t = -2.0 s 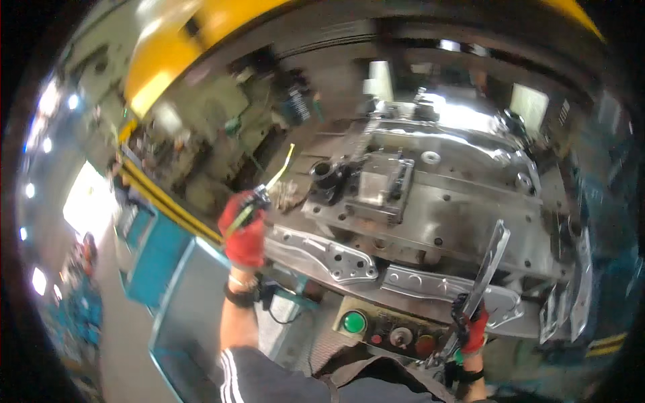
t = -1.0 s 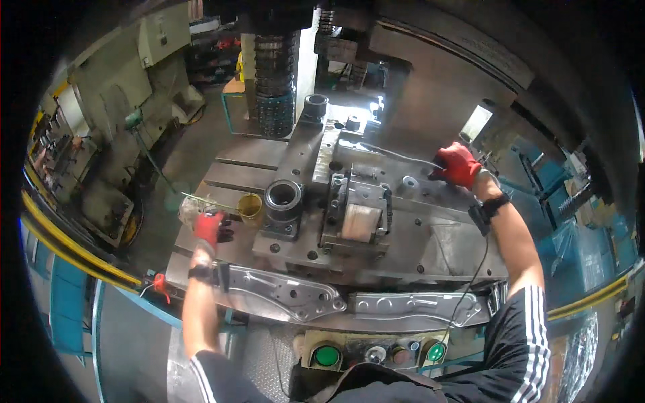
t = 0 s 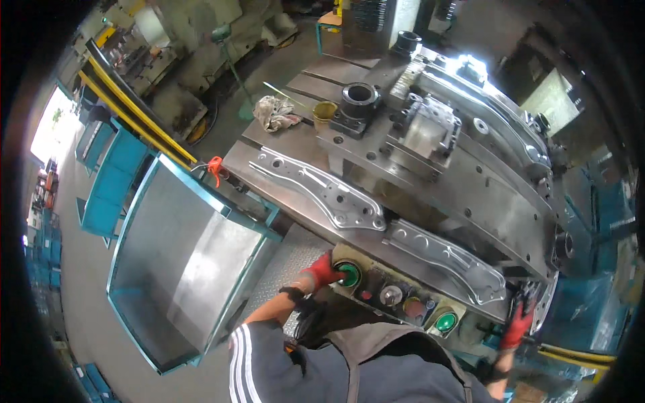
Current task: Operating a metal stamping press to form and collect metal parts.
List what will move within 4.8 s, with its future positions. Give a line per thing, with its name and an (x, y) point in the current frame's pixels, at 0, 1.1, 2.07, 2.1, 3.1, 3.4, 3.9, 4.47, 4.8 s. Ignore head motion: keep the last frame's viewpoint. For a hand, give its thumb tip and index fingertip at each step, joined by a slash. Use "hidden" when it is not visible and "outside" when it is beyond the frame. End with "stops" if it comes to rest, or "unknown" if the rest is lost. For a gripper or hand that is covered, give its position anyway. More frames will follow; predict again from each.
long stamped steel bracket: (488, 109) (488, 109) (488, 109) (488, 109) (488, 109) (493, 118) (410, 190) (330, 193) (334, 192)
long stamped steel bracket: (448, 257) (448, 257) (455, 266) (459, 264) (530, 232) (536, 239) (537, 244) (552, 223) (525, 120)
left hand: (345, 275)/(339, 255) (327, 256)/(312, 246) (384, 295)/(383, 273) (396, 303)/(398, 278) (509, 138)/(528, 121) (504, 128)/(509, 115) (389, 173)/(432, 141) (313, 200)/(333, 173) (319, 216)/(323, 191)
right hand: (520, 304)/(532, 294) (432, 318)/(440, 314) (445, 279)/(453, 251) (448, 282)/(459, 252) (538, 219)/(533, 212) (545, 225)/(539, 219) (554, 222)/(546, 212) (547, 212)/(549, 200) (508, 131)/(506, 109)

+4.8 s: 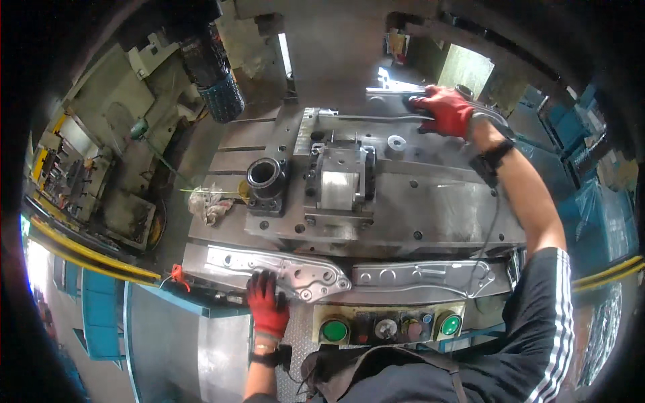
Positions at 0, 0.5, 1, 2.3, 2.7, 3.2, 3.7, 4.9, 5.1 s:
long stamped steel bracket: (435, 107) (409, 116) (443, 121) (443, 121) (443, 121) (443, 121) (443, 121) (272, 279) (277, 275)
long stamped steel bracket: (423, 275) (423, 275) (423, 275) (423, 275) (426, 274) (505, 226) (504, 213) (501, 206) (504, 206)
left hand: (281, 297)/(272, 275) (278, 307)/(268, 294) (330, 324)/(322, 308) (321, 325)/(304, 309) (334, 335)/(317, 325) (492, 312)/(503, 247) (488, 233)/(489, 192) (259, 281)/(269, 246) (262, 276)/(271, 246)
right hand: (423, 125)/(411, 103) (409, 123)/(402, 105) (466, 320)/(470, 309) (448, 316)/(456, 303) (426, 290)/(416, 263) (509, 219)/(496, 208) (505, 201)/(496, 195) (505, 190)/(493, 185) (508, 197)/(499, 187)

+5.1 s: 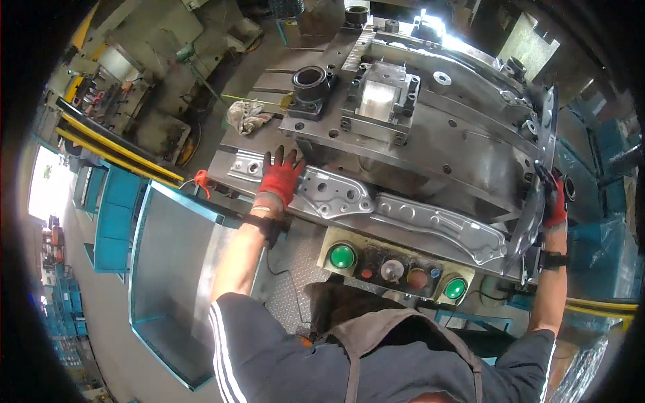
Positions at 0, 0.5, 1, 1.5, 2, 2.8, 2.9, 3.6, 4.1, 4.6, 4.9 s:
long stamped steel bracket: (536, 181) (480, 66) (464, 71) (464, 63) (464, 63) (464, 63) (464, 63) (464, 63) (464, 63) (454, 66) (464, 62)
long stamped steel bracket: (443, 224) (443, 224) (443, 224) (443, 224) (443, 224) (443, 224) (443, 224) (517, 216) (535, 173) (528, 181) (533, 178)
left hand: (285, 185)/(301, 158) (289, 213)/(281, 178) (312, 249)/(301, 227) (328, 256)/(323, 238) (330, 254)/(316, 235) (329, 254)/(313, 236) (325, 257)/(310, 241) (471, 279)/(491, 222) (526, 249)/(537, 197) (466, 76)/(470, 58) (472, 70)/(489, 45)
right hand: (541, 172)/(535, 160) (479, 82)/(472, 60) (465, 86)/(464, 63) (457, 288)/(469, 279) (440, 284)/(462, 276) (449, 285)/(462, 273) (445, 267)/(459, 243) (514, 197)/(517, 177) (536, 150)/(525, 144) (540, 155)/(531, 150) (545, 149)/(532, 144)

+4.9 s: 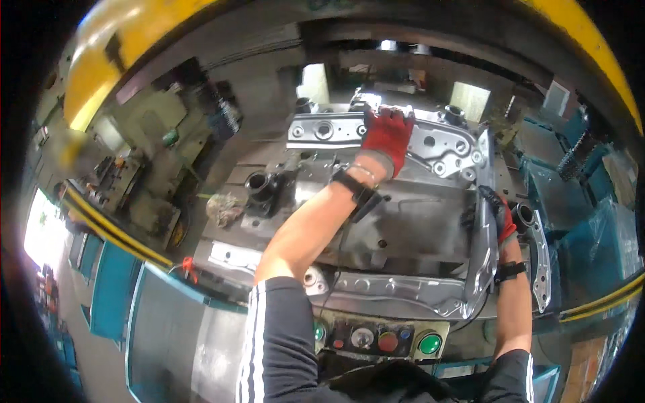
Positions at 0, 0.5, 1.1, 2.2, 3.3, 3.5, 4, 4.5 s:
long stamped steel bracket: (383, 139) (263, 278) (266, 269) stops
long stamped steel bracket: (484, 222) (490, 219) (459, 174) (385, 139) (393, 137) stops
left hand: (395, 143)/(406, 112) (257, 283)/(266, 251) (265, 274)/(270, 251) (287, 323)/(272, 300) (310, 324)/(297, 310) (310, 325)/(296, 309) (308, 327)/(296, 313) (326, 337)/(313, 327)
right hand: (489, 189)/(476, 189) (495, 188)/(485, 180) (454, 183)/(450, 155) (382, 144)/(382, 128) (425, 338)/(442, 327) (424, 339)/(438, 329) (426, 340)/(440, 328) (402, 305)/(396, 277)

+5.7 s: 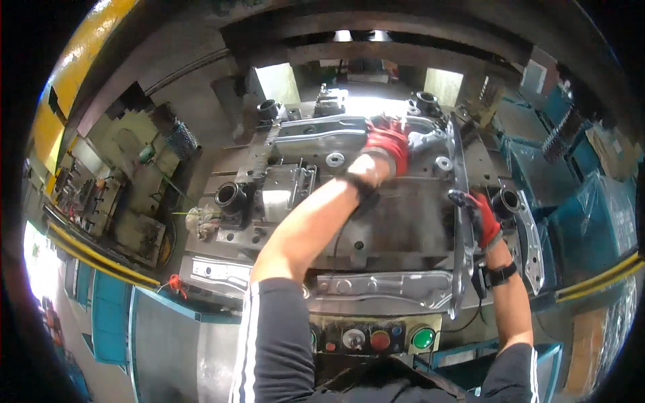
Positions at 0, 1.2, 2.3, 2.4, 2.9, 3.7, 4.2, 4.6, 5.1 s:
long stamped steel bracket: (361, 130) (244, 283) (250, 285) stops
long stamped steel bracket: (462, 212) (468, 206) (355, 135) (356, 135) (364, 128) stops
long stamped steel bracket: (385, 287) (385, 287) (385, 287) (385, 287) (385, 287) (385, 287) (385, 287) (385, 287) (405, 287)
left hand: (405, 165)/(402, 124) (245, 284)/(247, 260) (268, 328)/(252, 307) (271, 330)/(257, 310) (300, 333)/(295, 318) (310, 324)/(293, 306) (302, 326)/(285, 308) (306, 330)/(286, 311) (305, 342)/(296, 334)
right hand: (465, 195)/(453, 194) (473, 183)/(462, 180) (364, 137)/(354, 123) (364, 137)/(354, 121) (443, 325)/(458, 311) (423, 331)/(434, 328) (422, 333)/(434, 329) (389, 303)/(386, 271) (408, 309)/(404, 281)

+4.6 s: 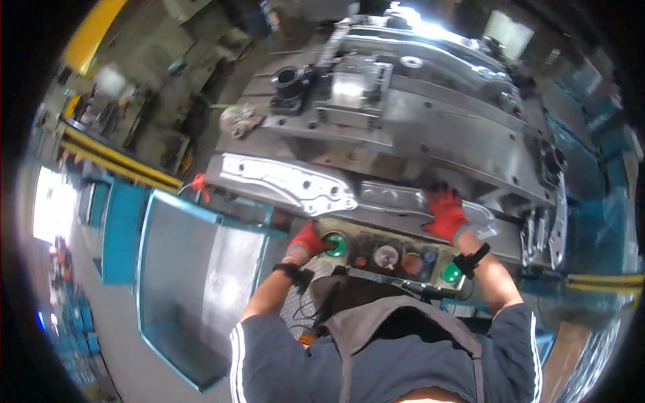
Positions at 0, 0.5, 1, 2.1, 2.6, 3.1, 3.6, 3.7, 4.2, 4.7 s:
long stamped steel bracket: (428, 48) (428, 48) (428, 48) (421, 44) (293, 178) (287, 179) (284, 188) stops
long stamped steel bracket: (428, 205) (444, 212) (525, 159) (518, 150) (518, 150) (525, 156) (433, 46) (423, 46) stops
left hand: (333, 245)/(314, 222) (335, 254)/(326, 245) (541, 225)/(537, 151) (438, 55)/(443, 34) (293, 174)/(305, 153) (288, 182)/(295, 158) (279, 203)/(276, 176) (277, 213)/(264, 183) (305, 244)/(292, 229) (325, 258)/(318, 240)
right hand: (425, 226)/(428, 192) (443, 236)/(444, 206) (539, 139)/(526, 135) (522, 129)/(515, 131) (522, 126)/(514, 125) (533, 137)/(524, 133) (435, 61)/(425, 42) (427, 60)/(418, 44) (432, 78)/(433, 48) (449, 279)/(455, 269)

